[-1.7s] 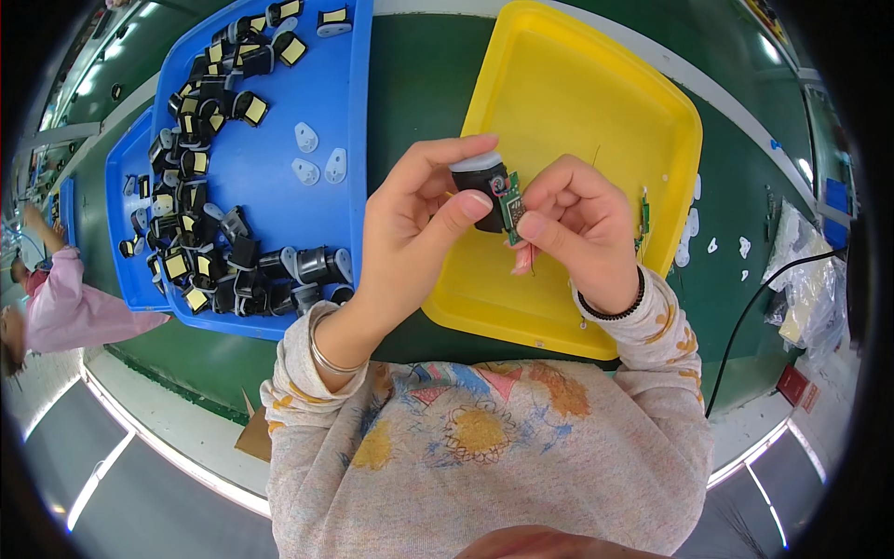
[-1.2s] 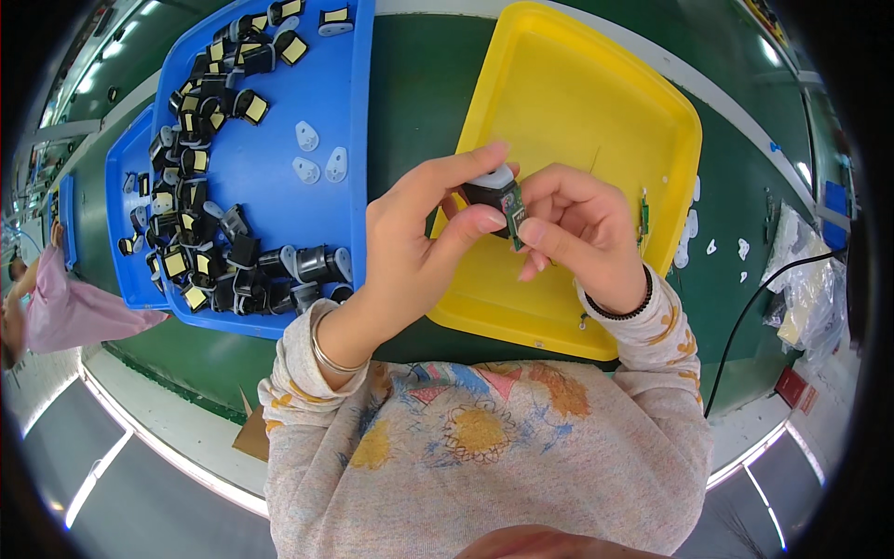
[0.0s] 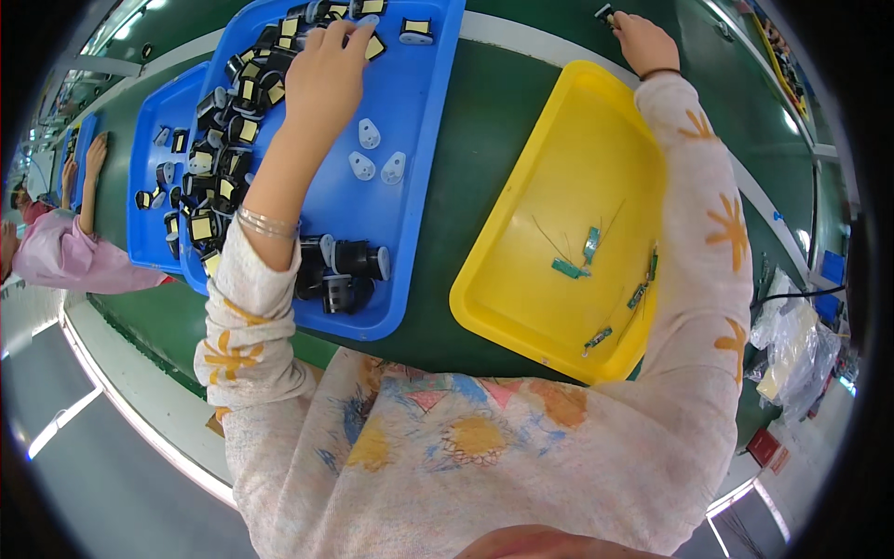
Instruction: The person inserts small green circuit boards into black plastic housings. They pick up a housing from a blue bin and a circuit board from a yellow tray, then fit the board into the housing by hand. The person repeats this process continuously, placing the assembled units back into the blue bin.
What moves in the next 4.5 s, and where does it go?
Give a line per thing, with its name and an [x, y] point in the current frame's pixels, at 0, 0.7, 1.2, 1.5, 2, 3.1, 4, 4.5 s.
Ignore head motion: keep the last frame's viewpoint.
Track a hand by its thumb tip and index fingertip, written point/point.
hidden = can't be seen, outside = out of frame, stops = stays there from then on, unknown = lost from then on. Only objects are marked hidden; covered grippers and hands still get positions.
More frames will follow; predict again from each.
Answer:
black housing with grey cap: [372, 46] [375, 42] [583, 214] [574, 209] [575, 211] [548, 221] [553, 223] [546, 220]
small green circuit board: [591, 243] [586, 256] [567, 262] [603, 258] [601, 259] [559, 241] [563, 239] [550, 248]
left hand: [357, 64]/[365, 35] [352, 62]/[357, 47] [549, 236]/[553, 201] [551, 255]/[551, 213] [552, 253]/[553, 220] [530, 230]/[519, 178] [532, 244]/[532, 191] [537, 249]/[537, 193]
right hand: [610, 28]/[612, 22] [604, 254]/[595, 248] [578, 275]/[576, 254] [581, 258]/[587, 253] [570, 249]/[582, 246] [571, 255]/[570, 239] [572, 252]/[569, 246] [553, 265]/[562, 256]

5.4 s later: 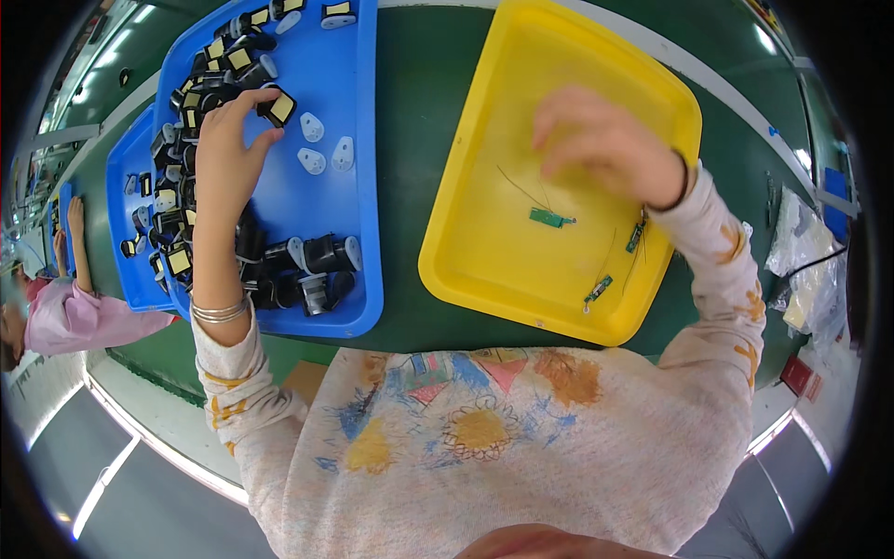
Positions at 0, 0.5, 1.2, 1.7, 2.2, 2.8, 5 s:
black housing with grey cap: [278, 106] [484, 135] [502, 153] [490, 144] [500, 162] [489, 159] [485, 165]
small green circuit board: [548, 217] [544, 213] [546, 200] [524, 194] [506, 219] [514, 194] [512, 185]
left hand: [272, 133]/[272, 93] [466, 181]/[461, 132] [505, 218]/[491, 176] [489, 203]/[476, 162] [480, 208]/[480, 178] [478, 207]/[468, 180] [488, 197]/[467, 138]
right hand: [571, 172]/[557, 169] [548, 228]/[542, 214] [530, 202]/[544, 177] [528, 202]/[531, 183] [527, 225]/[518, 202] [504, 205]/[510, 183] [521, 192]/[522, 181]

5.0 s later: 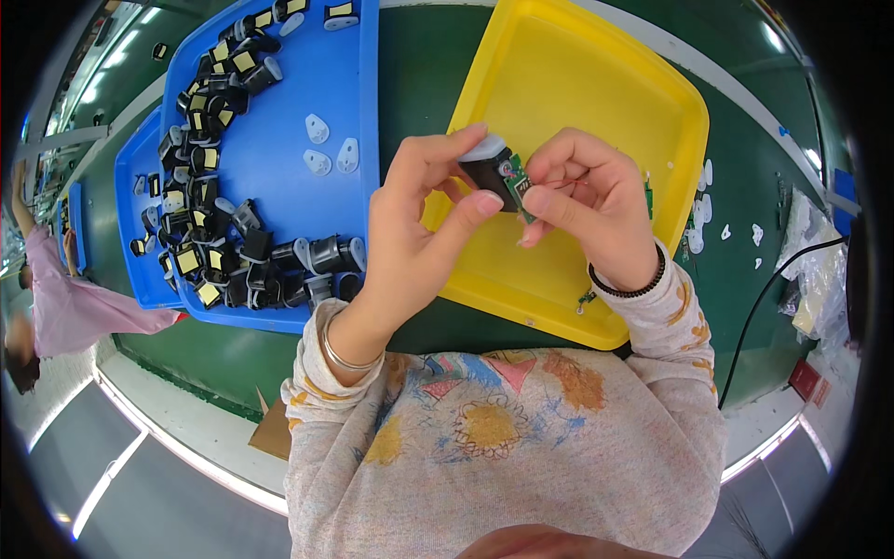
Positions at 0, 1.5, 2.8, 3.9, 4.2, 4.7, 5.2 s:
black housing with grey cap: [490, 170] [440, 201] hidden hidden hidden hidden hidden
small green circuit board: [520, 189] [470, 227] hidden hidden hidden hidden hidden
black housing with grey cap: hidden hidden [415, 115] [528, 158] [522, 166] [473, 157] [503, 168]
small green circuit board: [648, 198] [648, 198] [625, 179] [537, 195] [539, 203] [534, 196] [548, 180]
left hand: [495, 201]/[475, 140] [480, 245]/[470, 163] [401, 134]/[403, 103] [508, 201]/[509, 169] [495, 202]/[498, 180] [483, 183]/[443, 138] [505, 189]/[478, 133]
right hand: [529, 196]/[530, 185] [478, 235]/[482, 222] [625, 186]/[639, 175] [541, 208]/[549, 200] [545, 211]/[537, 192] [545, 206]/[526, 186] [550, 197]/[551, 174]

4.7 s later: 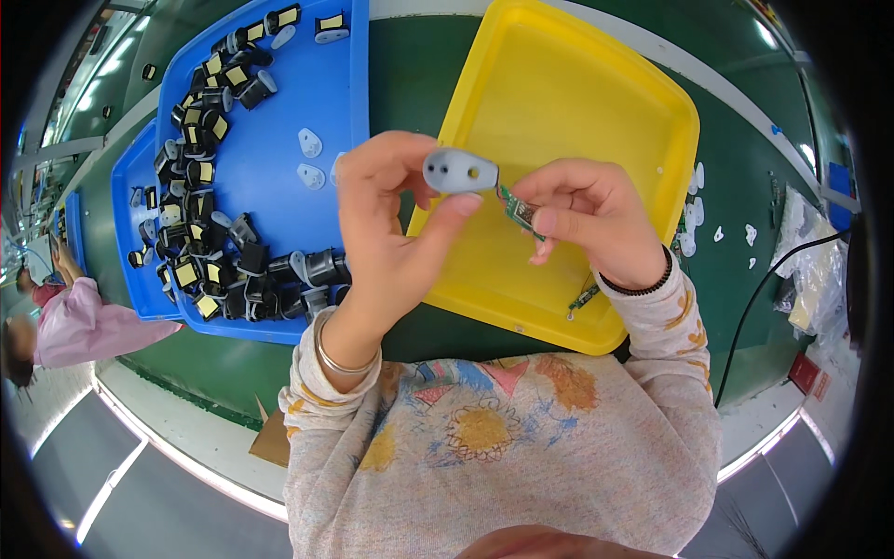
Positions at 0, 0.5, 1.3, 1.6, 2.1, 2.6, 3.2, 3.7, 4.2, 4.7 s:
black housing with grey cap: [461, 172] [490, 181] [501, 190] [502, 183] [498, 187] [386, 166] hidden hidden hidden hidden
small green circuit board: [520, 212] [530, 196] [527, 209] [519, 209] [504, 223] hidden hidden hidden hidden hidden
black housing with grey cap: hidden hidden hidden hidden hidden hidden hidden [298, 97] [494, 152] [457, 159]
small green circuit board: [625, 248] [625, 248] [625, 248] [625, 248] [625, 248] [625, 248] [625, 248] [625, 248] [583, 232] [555, 197]
left hand: [471, 197]/[431, 155] [493, 203]/[466, 147] [498, 214]/[485, 163] [495, 220]/[493, 162] [497, 237]/[480, 167] [418, 195]/[395, 130] [205, 144]/[192, 132] [295, 133]/[281, 104] [478, 186]/[480, 152] [457, 196]/[450, 170]
right hand: [533, 219]/[515, 198] [537, 210]/[538, 186] [534, 226]/[531, 209] [521, 227]/[529, 222] [515, 242]/[529, 232] [432, 200]/[438, 191] outside [636, 247]/[659, 237] [565, 245]/[575, 225] [497, 206]/[508, 192]

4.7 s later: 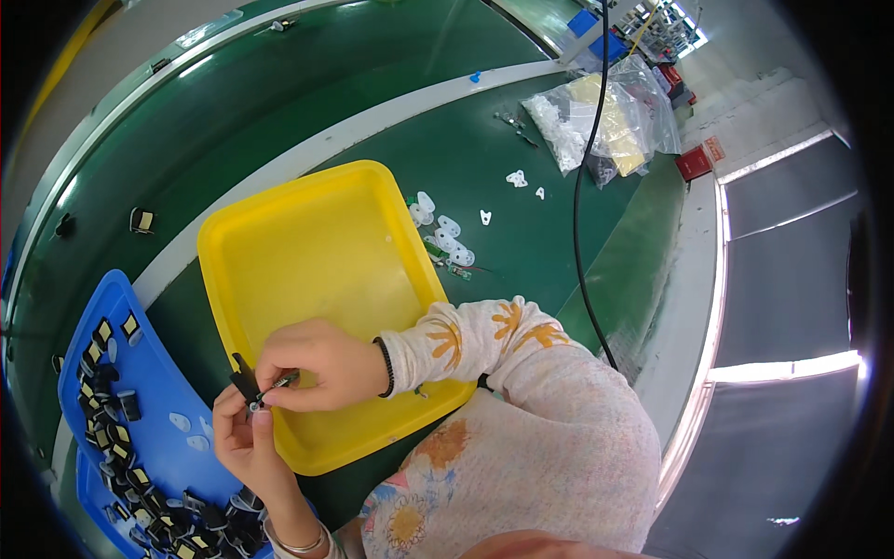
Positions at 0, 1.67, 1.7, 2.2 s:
black housing with grey cap: [246, 382] [270, 390] [271, 392] [238, 401]
small green circuit board: [281, 382] [275, 415] [275, 416] [256, 398]
left hand: [263, 404]/[249, 390] [278, 419]/[263, 406] [280, 421]/[264, 408] [260, 415]/[211, 405]
right hand: [276, 401]/[273, 388] [293, 410]/[288, 401] [294, 412]/[288, 403] [289, 396]/[274, 380]

